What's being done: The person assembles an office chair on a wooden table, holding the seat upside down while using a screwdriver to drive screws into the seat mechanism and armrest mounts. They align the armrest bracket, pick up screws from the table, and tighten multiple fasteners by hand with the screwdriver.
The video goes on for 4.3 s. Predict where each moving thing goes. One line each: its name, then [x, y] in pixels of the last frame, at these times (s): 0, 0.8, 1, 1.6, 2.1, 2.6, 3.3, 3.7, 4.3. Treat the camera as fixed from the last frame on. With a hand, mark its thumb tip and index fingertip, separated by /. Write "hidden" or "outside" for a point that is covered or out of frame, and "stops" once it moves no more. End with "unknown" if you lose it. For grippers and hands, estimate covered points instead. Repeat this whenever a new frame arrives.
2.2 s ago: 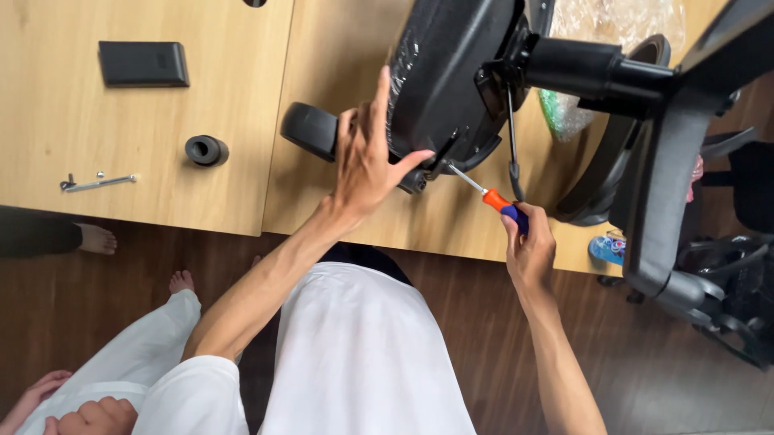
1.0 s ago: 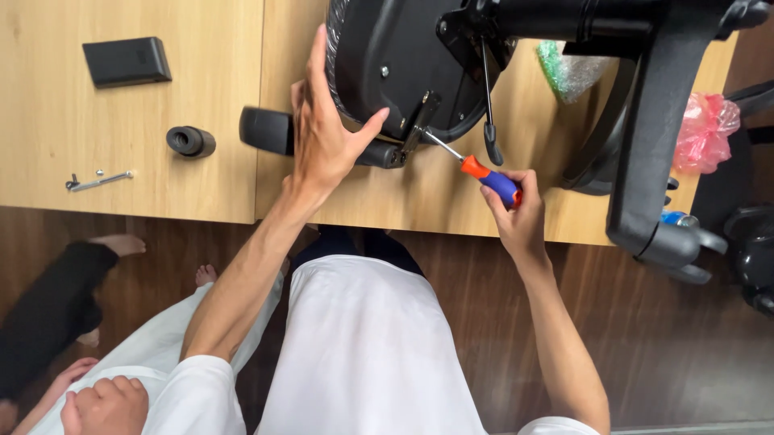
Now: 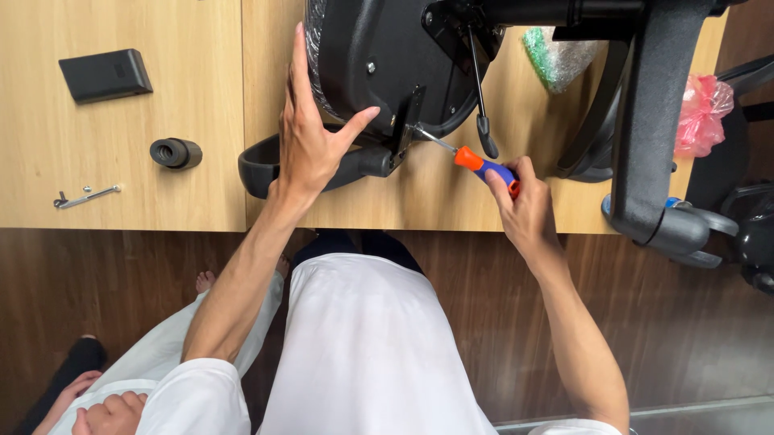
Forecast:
black loop armrest: [265, 168] [266, 166] [265, 165] [266, 166] [267, 162] [269, 162] [269, 153] [270, 155] [270, 147]

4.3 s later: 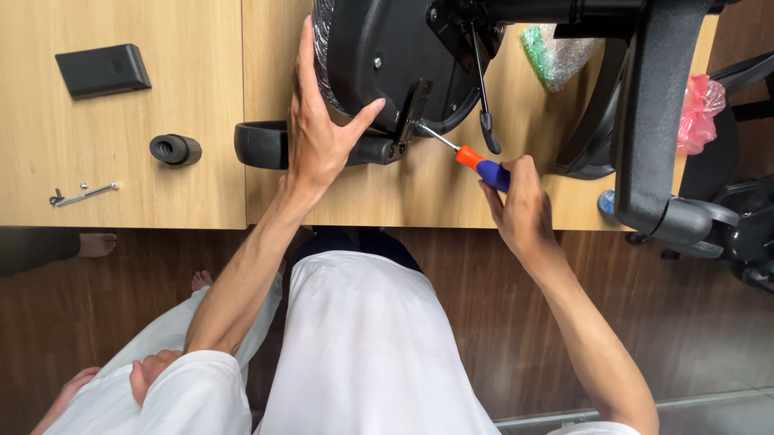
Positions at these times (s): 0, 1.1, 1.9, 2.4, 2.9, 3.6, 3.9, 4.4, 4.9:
orange and blue screwdriver: [468, 157] [464, 159] [467, 154] [469, 169] [398, 75] [313, 33] [301, 67] [246, 140] [189, 201]
black loop armrest: [265, 145] [261, 118] [262, 115] [293, 136] stops
left hand: [382, 103]/[306, 32] [380, 102]/[301, 23] [381, 102]/[305, 29] [380, 100]/[304, 22] [388, 101]/[303, 17] [355, 91]/[330, 40] [343, 113]/[307, 65] [265, 155]/[244, 126] [129, 195]/[118, 193]
right hand: [480, 182]/[505, 167] [479, 175]/[494, 170] [481, 169]/[498, 165] [475, 189]/[497, 177] [385, 83]/[419, 68] [329, 59]/[336, 6] [331, 70]/[316, 39] [265, 144]/[240, 114] [201, 202]/[192, 186]

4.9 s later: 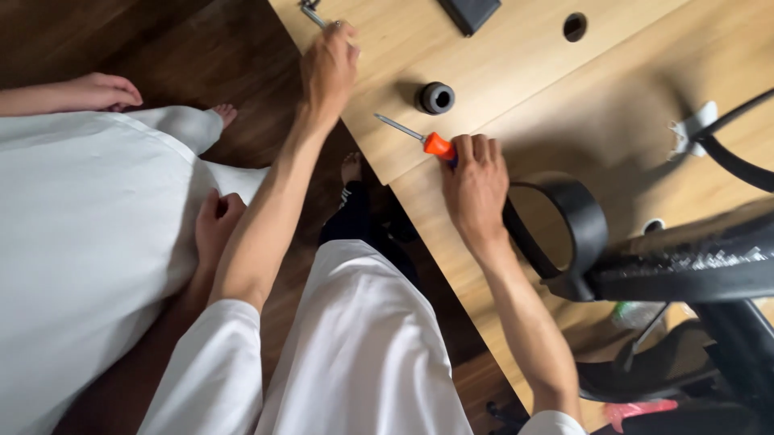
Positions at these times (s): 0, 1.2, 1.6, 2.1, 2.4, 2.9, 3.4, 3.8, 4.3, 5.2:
orange and blue screwdriver: [437, 146] [658, 265] [675, 353] [641, 304] [641, 296] [642, 298] [637, 291] [639, 293] [653, 372] [658, 376]
small dark screw: hidden [642, 248] [677, 360] hidden hidden hidden [621, 300] [625, 301] [645, 322] [650, 323]
left hand: [355, 45]/[350, 33] [633, 229]/[632, 225] [671, 348]/[668, 343] [673, 297]/[736, 257] [660, 274]/[713, 220] [663, 279]/[728, 246] [665, 283]/[732, 255] [667, 284]/[732, 257] [668, 285]/[734, 252] [673, 289]/[742, 259]
right hand: [444, 158]/[456, 143] [620, 257]/[651, 248] [649, 343]/[661, 344] [621, 308]/[630, 307] [623, 300]/[630, 299] [624, 301]/[632, 298] [612, 291]/[616, 291] [608, 292]/[626, 296] [633, 386]/[666, 391] [642, 390]/[675, 389]

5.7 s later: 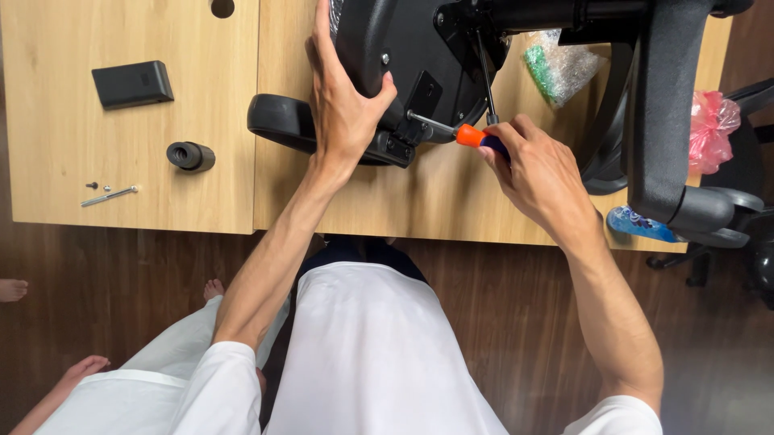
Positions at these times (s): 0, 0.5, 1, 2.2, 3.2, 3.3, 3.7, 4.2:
left hand: [387, 74]/outside [391, 77]/[324, 1] [390, 77]/outside [393, 73]/[330, 4] [396, 74]/[329, 8] stops
right hand: [481, 148]/[491, 131] [486, 155]/[502, 135] [482, 156]/[501, 141] [489, 140]/[510, 140] [504, 141]/[514, 143] [495, 152]/[516, 141] [501, 135]/[509, 136] [499, 135]/[512, 135]

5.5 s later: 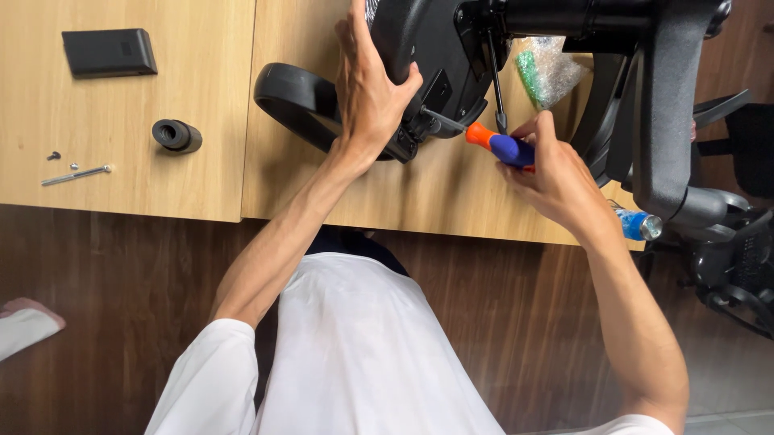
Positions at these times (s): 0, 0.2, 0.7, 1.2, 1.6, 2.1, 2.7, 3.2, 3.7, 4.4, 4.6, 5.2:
right hand: [493, 165]/[522, 134] [503, 146]/[525, 131] [507, 148]/[526, 128] [502, 141]/[519, 135] [505, 124]/[516, 114] [502, 143]/[521, 138] [504, 141]/[523, 141] [509, 135]/[524, 139] [506, 143]/[525, 136] [509, 132]/[522, 139] [488, 160]/[514, 137] [494, 142]/[510, 141]

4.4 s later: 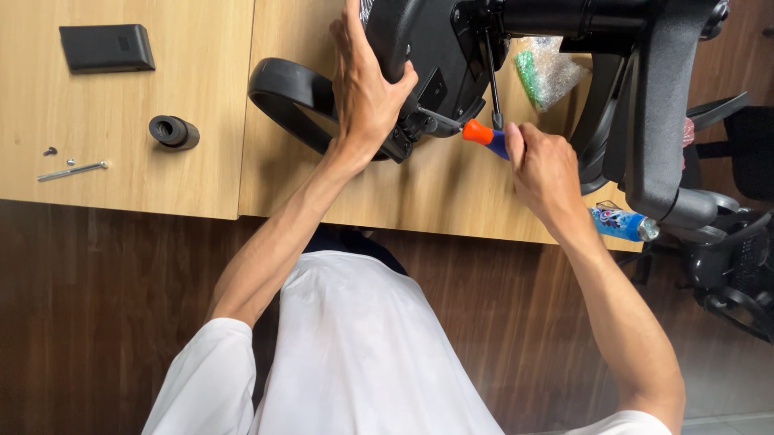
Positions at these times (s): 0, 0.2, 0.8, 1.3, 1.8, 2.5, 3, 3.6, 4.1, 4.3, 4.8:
orange and blue screwdriver: [476, 132] [474, 139] [475, 137] [469, 137] [346, 131] [106, 174] [96, 163] [172, 168] [336, 184] [369, 181] [412, 149]
small dark screw: [50, 151] [50, 151] [50, 151] [50, 151] [50, 151] [50, 151] [47, 159] [34, 134] [320, 198] [358, 200] hidden
left hand: [408, 62]/outside [407, 61]/outside [408, 59]/outside [403, 55]/outside [286, 93]/[252, 53] [46, 186]/[24, 178] [51, 161]/[39, 161] [37, 142]/[26, 134] [315, 206]/[316, 195] [354, 209]/[356, 200] [357, 140]/[345, 112]
right hand: [505, 134]/[517, 140] [484, 161]/[510, 138] [490, 143]/[506, 142] [483, 140]/[499, 143] [368, 165]/[370, 135] [115, 189]/[127, 184] [101, 175]/[116, 170] [180, 196]/[182, 167] [328, 207]/[335, 193] [361, 202]/[364, 192] [401, 161]/[405, 158]

